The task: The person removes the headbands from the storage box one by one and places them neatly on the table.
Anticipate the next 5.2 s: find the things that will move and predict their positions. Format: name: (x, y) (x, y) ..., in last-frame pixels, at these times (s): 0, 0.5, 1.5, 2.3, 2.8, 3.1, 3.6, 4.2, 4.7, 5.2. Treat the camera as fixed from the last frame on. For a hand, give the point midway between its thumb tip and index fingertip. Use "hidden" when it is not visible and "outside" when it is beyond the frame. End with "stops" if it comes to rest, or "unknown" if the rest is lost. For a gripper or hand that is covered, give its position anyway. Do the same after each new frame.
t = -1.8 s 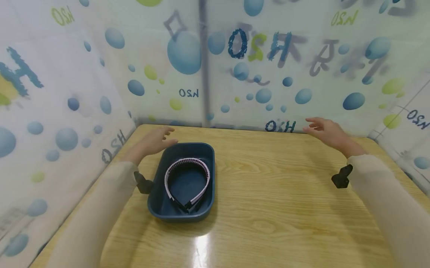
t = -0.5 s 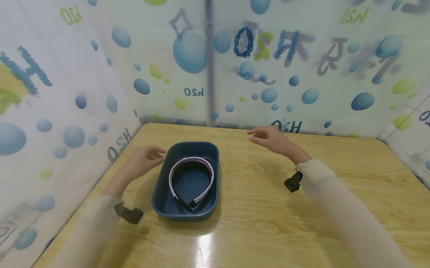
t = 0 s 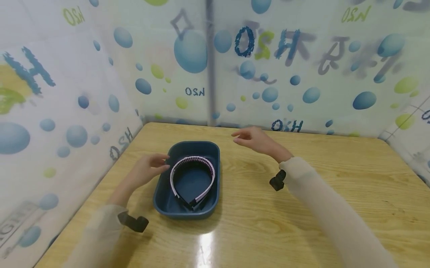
pink toothed headband: (193, 179) (193, 179) (193, 179) (193, 179) (193, 179) (192, 178) (193, 178) (194, 176) (196, 169) (205, 161)
right hand: (229, 138) (217, 140) (196, 152) (192, 155) (192, 157) (192, 158) (193, 158) (194, 154) (196, 147) (205, 139)

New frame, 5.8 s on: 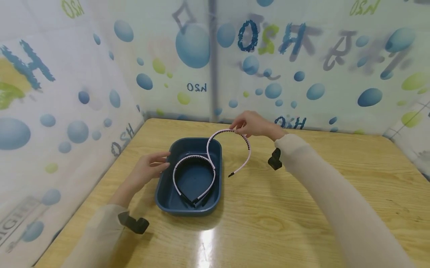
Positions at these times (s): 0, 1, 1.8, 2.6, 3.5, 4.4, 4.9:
pink toothed headband: (228, 150) (250, 152) (250, 153) (249, 153) (255, 149) stops
right hand: (229, 131) (249, 134) (249, 138) (249, 140) (248, 136) (229, 129) (215, 132)

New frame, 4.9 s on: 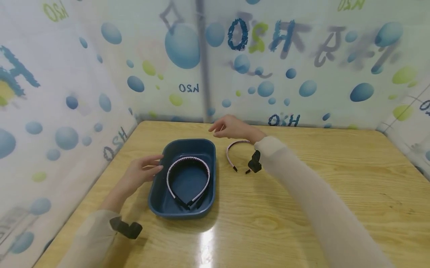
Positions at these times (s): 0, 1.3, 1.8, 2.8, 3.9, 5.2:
pink toothed headband: (188, 180) (188, 180) (188, 180) (190, 178) (191, 170) (211, 164)
right hand: (208, 133) (185, 156) (185, 158) (187, 157) (189, 149) (208, 143)

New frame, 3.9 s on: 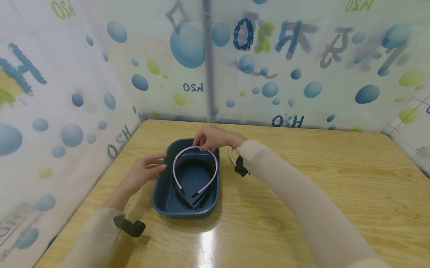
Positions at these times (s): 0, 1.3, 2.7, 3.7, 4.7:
pink toothed headband: (195, 170) (215, 164) (252, 162) (274, 159) (285, 156)
right hand: (193, 148) (212, 143) (248, 140) (271, 140) (281, 139)

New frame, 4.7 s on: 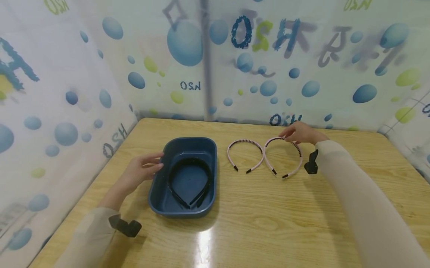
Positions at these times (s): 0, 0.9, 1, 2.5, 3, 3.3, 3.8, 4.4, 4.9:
right hand: (279, 138) (277, 143) (276, 143) (271, 137) (254, 135) (245, 136) (230, 138) (214, 142) (202, 144)

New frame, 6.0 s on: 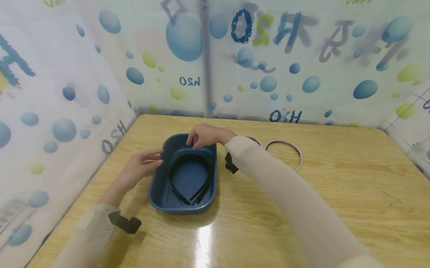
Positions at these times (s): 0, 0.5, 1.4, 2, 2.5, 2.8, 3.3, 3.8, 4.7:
black toothed headband: (189, 177) (189, 177) (189, 177) (189, 177) (190, 176) (190, 174) (190, 173) (189, 173) (202, 157)
right hand: (187, 146) (182, 151) (181, 155) (181, 154) (180, 152) (181, 151) (181, 148) (179, 149) (195, 133)

